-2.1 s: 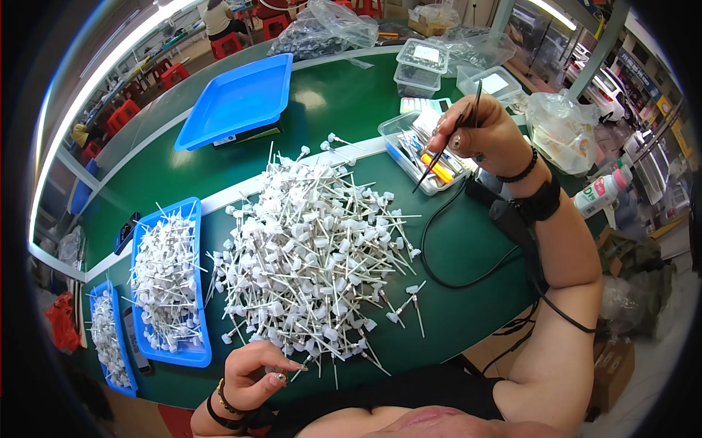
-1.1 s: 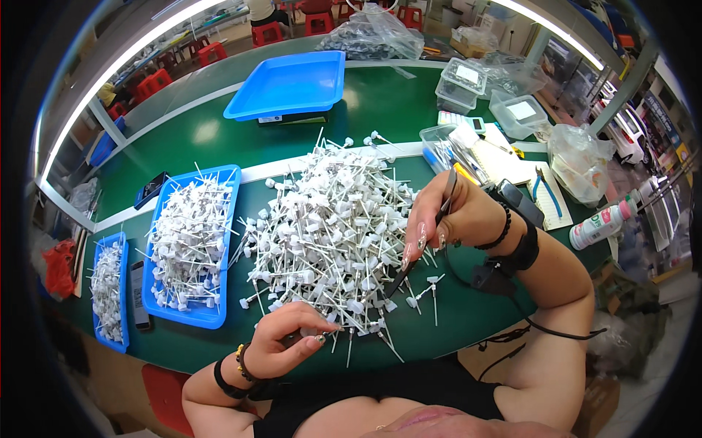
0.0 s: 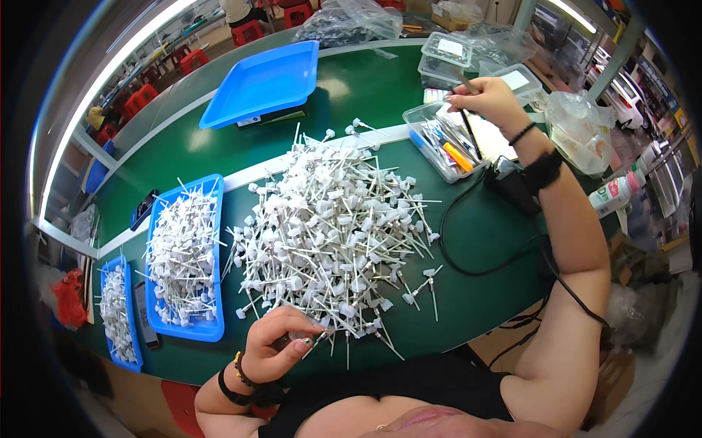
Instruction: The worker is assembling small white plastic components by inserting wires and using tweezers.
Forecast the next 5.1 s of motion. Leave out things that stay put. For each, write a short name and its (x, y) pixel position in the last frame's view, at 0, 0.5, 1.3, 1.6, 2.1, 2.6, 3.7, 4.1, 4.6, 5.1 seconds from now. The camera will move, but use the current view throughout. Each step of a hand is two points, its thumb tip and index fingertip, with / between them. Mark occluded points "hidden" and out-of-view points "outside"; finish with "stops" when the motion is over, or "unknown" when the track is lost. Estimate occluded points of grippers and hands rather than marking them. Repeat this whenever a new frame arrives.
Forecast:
silver tweezers: hidden (430, 124) (430, 123) (439, 112) (446, 112) (453, 112) (495, 85) hidden hidden hidden
clear plastic tool box: (442, 142) (442, 142) (442, 142) (442, 142) (445, 139) (452, 141) (379, 88) stops
cream spiral notebook: (490, 140) (490, 140) (490, 140) (490, 140) (490, 140) (490, 140) (490, 140) (480, 134) (461, 123) (484, 121)
left hand: (307, 344)/(316, 330) (303, 340)/(314, 328) (308, 348)/(317, 335) (308, 349)/(319, 335) (305, 347)/(314, 334) (303, 345)/(307, 334) (306, 347)/(314, 335) (309, 342)/(317, 331) (311, 338)/(319, 325) (316, 320)/(324, 305)
right hand: (451, 100)/(455, 99) (433, 143)/(431, 120) (441, 142)/(433, 116) (444, 125)/(446, 113) (468, 133)/(483, 134) (454, 133)/(460, 136) (487, 95)/(502, 101) (480, 127)/(503, 125) (465, 105)/(485, 116) (496, 93)/(508, 97)

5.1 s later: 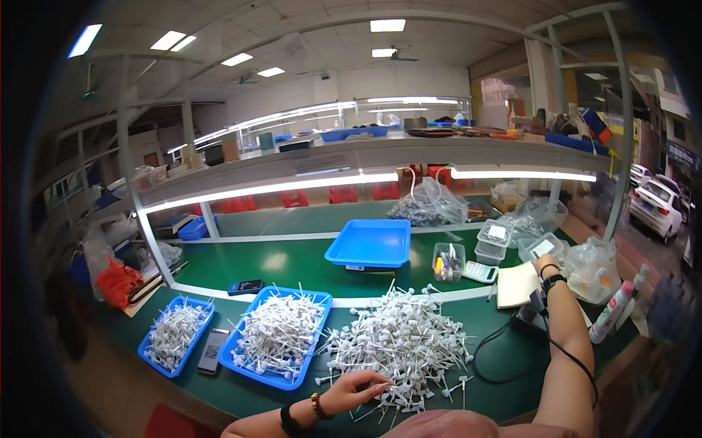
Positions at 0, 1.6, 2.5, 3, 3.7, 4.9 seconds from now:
left hand: (382, 389)/(390, 383) (391, 389)/(399, 383) (374, 367)/(388, 365) (363, 364)/(380, 367) (337, 337)/(355, 328) (332, 424)/(344, 413)
right hand: (530, 262)/(540, 263) (486, 297)/(490, 288) (507, 337)/(503, 334) (503, 330)/(497, 329) (494, 338)/(488, 339) (482, 353)/(478, 355)

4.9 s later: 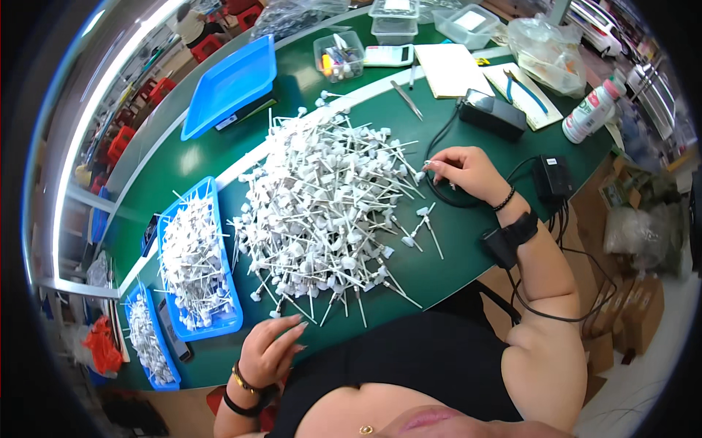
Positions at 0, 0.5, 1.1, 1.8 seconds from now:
left hand: (300, 346)/(302, 329) (288, 370)/(309, 360) (290, 385)/(310, 378) (380, 180)/(389, 153)
right hand: (435, 166)/(431, 169) (433, 177)/(428, 175) (433, 198)/(427, 189) (555, 180)/(574, 150)

